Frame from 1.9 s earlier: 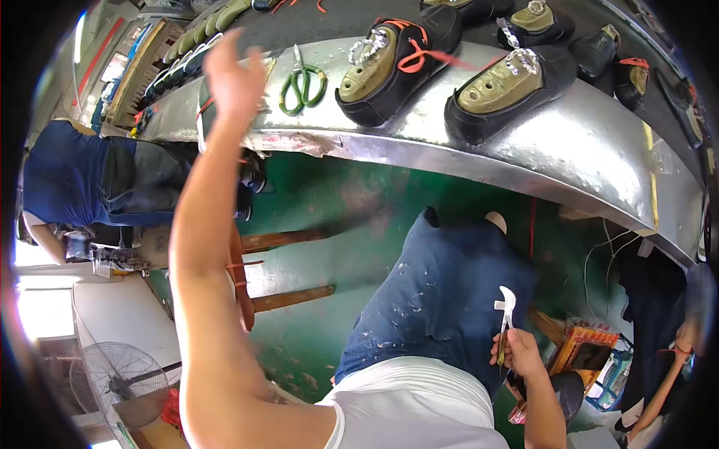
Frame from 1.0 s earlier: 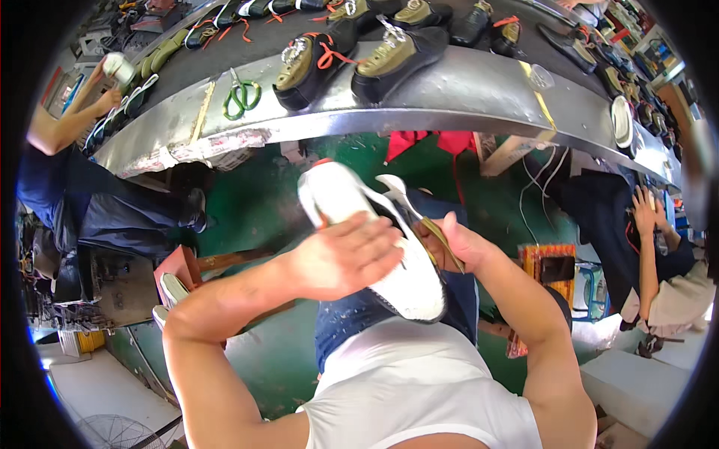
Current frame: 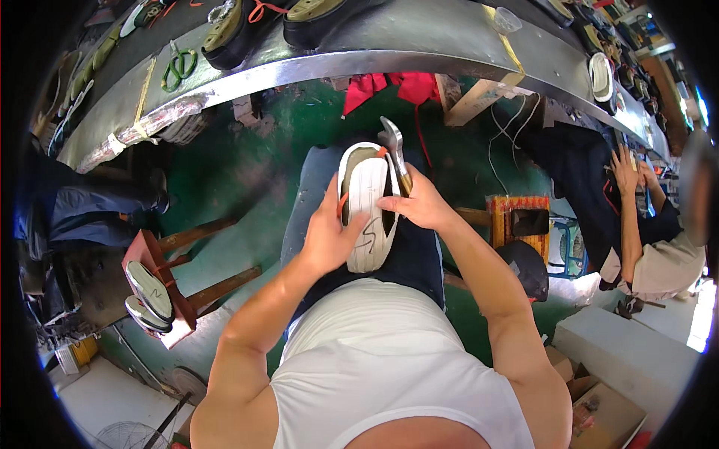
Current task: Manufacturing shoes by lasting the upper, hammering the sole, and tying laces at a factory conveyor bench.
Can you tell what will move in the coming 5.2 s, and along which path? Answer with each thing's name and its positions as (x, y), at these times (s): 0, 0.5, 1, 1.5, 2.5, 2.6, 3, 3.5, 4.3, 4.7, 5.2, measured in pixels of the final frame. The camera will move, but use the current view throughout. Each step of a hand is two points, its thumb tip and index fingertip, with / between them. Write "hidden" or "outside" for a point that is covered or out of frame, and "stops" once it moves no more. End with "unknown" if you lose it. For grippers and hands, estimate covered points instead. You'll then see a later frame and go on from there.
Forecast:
metal lasting pliers: (397, 157) (373, 163) (410, 216) (398, 221) (389, 170) (403, 179) (400, 217) (380, 219) (393, 188) (386, 147) (423, 145)
black shoe with orange laces and white insole: (367, 208) (349, 203) (361, 220) (363, 217) (362, 204) (363, 205) (375, 199) (376, 203) (380, 196) stops
left hand: (364, 214)/(340, 174) (320, 167)/(321, 129) (304, 152)/(347, 144) (353, 184)/(352, 148) (348, 166)/(342, 145) (343, 185)/(339, 171) (357, 236)/(352, 189) (339, 200)/(356, 194) (363, 196)/(358, 165) (372, 202)/(368, 169) (380, 233)/(382, 182)
right hand: (378, 201)/(389, 169) (371, 198)/(373, 179) (407, 255)/(399, 232) (401, 243)/(387, 245) (394, 197)/(404, 196) (406, 205)/(412, 203) (414, 238)/(412, 219) (401, 239)/(407, 230) (402, 206)/(408, 199) (398, 170)/(407, 174) (410, 166)/(414, 182)

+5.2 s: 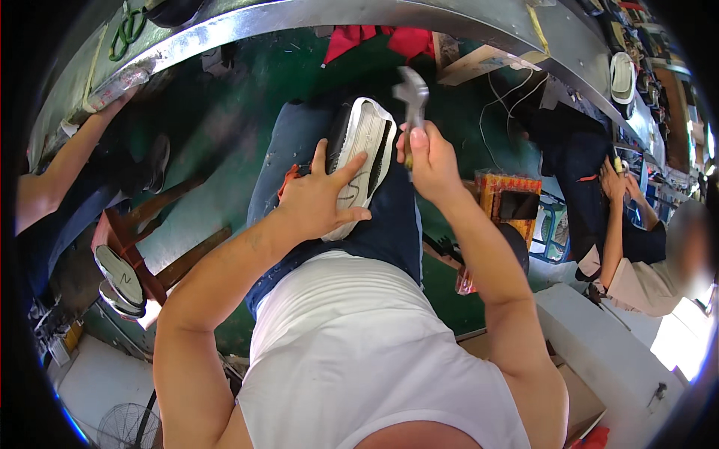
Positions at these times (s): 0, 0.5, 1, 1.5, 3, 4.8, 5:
metal lasting pliers: (413, 112) (427, 165) (415, 178) (380, 187) (380, 133) (495, 8) (495, 8)
black shoe with orange laces and white insole: (359, 166) (352, 157) (352, 181) (364, 180) (357, 178) (339, 175) (338, 176)
left hand: (356, 209)/(360, 151) (317, 219)/(305, 155) (354, 170)/(344, 129) (341, 177)/(337, 177) (352, 176)/(361, 142) (301, 174)/(308, 162) (299, 191)/(308, 178)
right hand: (396, 136)/(398, 152) (429, 169)/(413, 177) (409, 207)/(406, 198) (397, 224)/(401, 216) (390, 139)/(394, 156) (364, 205)/(371, 183) (378, 187)/(378, 177)

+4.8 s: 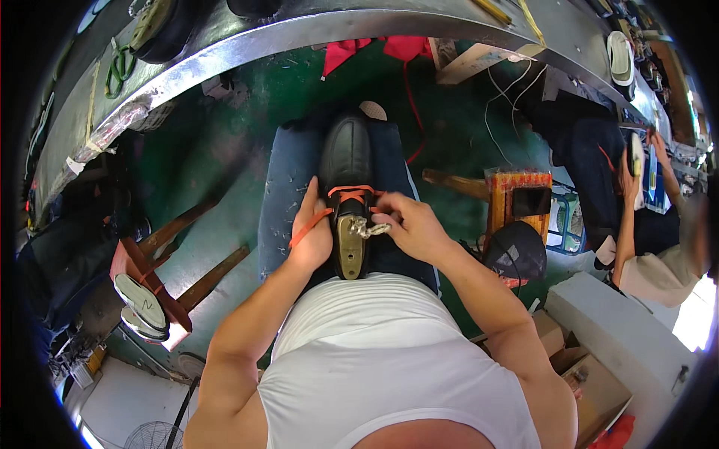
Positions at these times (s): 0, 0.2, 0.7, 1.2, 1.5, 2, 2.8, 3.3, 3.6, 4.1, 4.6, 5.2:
black shoe with orange laces and white insole: (349, 191) (348, 193) (340, 179) (341, 172) (351, 178) (357, 184) (355, 179) (355, 179) (361, 188) (344, 206) (351, 204) (319, 213)
left hand: (311, 193)/(317, 180) (311, 212)/(318, 197) (292, 202)/(312, 206) (332, 185)/(343, 183) (351, 201)/(360, 195) (327, 194)/(327, 189) (351, 211)/(358, 201) (339, 190)/(336, 183) (339, 218)/(332, 226) (317, 168)/(333, 154) (219, 154)/(265, 133) (251, 155)/(281, 150)
right hand: (377, 219)/(381, 196) (389, 201)/(387, 190) (419, 165)/(412, 138) (331, 196)/(302, 157) (384, 161)/(369, 158) (406, 210)/(407, 205) (389, 229)/(382, 220) (367, 191)/(368, 191) (371, 164)/(381, 121) (353, 204)/(359, 131) (425, 206)/(380, 224) (446, 78)/(450, 66)

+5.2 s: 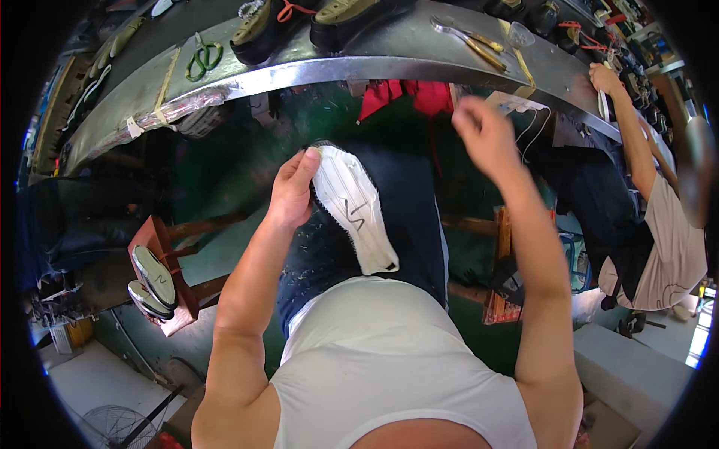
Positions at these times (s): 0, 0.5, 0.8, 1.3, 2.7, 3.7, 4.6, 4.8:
metal lasting pliers: (472, 44) (470, 41) (485, 62) (406, 189) (464, 195) (484, 192) (332, 144) (376, 169)
black shoe with orange laces and white insole: (353, 208) (356, 204) (357, 203) (364, 206) (389, 161) (382, 207) (383, 236) (381, 210)
left hand: (309, 149)/(331, 153) (354, 179)/(347, 155) (355, 176)/(350, 155) (358, 160)/(356, 153) (331, 123)/(356, 115) (390, 233)/(384, 221) (391, 251)/(382, 224) (392, 251)/(378, 223)
right hand: (458, 114)/(461, 105) (462, 47)/(480, 38) (477, 65)/(484, 63) (419, 213)/(418, 194) (411, 236)/(433, 193) (467, 186)/(457, 195) (334, 148)/(324, 181) (389, 161)/(371, 183)

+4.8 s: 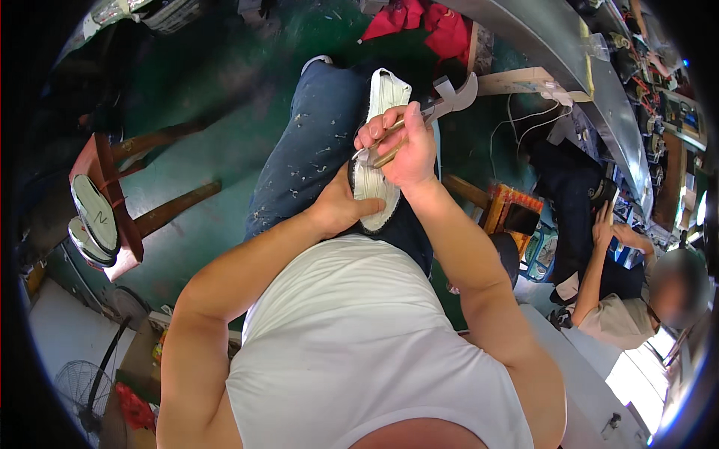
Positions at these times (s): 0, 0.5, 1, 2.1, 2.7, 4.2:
metal lasting pliers: (421, 118) (250, 99) (400, 185) (384, 181) (392, 167) (420, 196)
black shoe with orange laces and white insole: (380, 152) (393, 134) (373, 147) (377, 145) (380, 145) (390, 157)
left hand: (384, 204)/(370, 165) (387, 203)/(378, 168) (374, 203)/(362, 156) (373, 206)/(345, 152) (378, 204)/(341, 151) (378, 169)/(382, 136)
right hand: (421, 103)/(390, 124) (233, 75)/(220, 134) (425, 198)/(422, 170) (414, 199)/(416, 189) (417, 190)/(436, 185) (416, 213)/(421, 222)

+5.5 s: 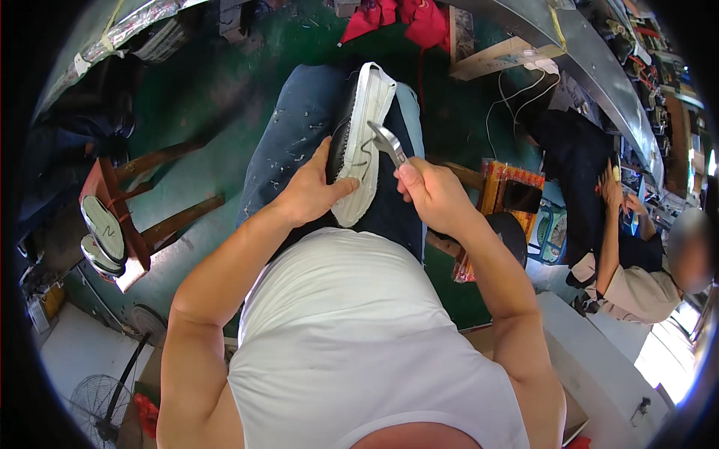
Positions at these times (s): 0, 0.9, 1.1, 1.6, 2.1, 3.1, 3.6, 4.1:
metal lasting pliers: (393, 149) (421, 126) (404, 124) (412, 114) (456, 115) hidden outside outside
black shoe with orange laces and white insole: (362, 146) (362, 135) (346, 142) (351, 130) hidden outside stops
left hand: (354, 182)/(330, 139) (362, 221)/(328, 117) (367, 214)/(301, 130) (354, 200)/(312, 116) unknown
right hand: (399, 168)/(404, 184) (398, 143)/(388, 120) (385, 144)/(371, 130) (403, 105)/(373, 117) (439, 121)/(436, 127) unknown

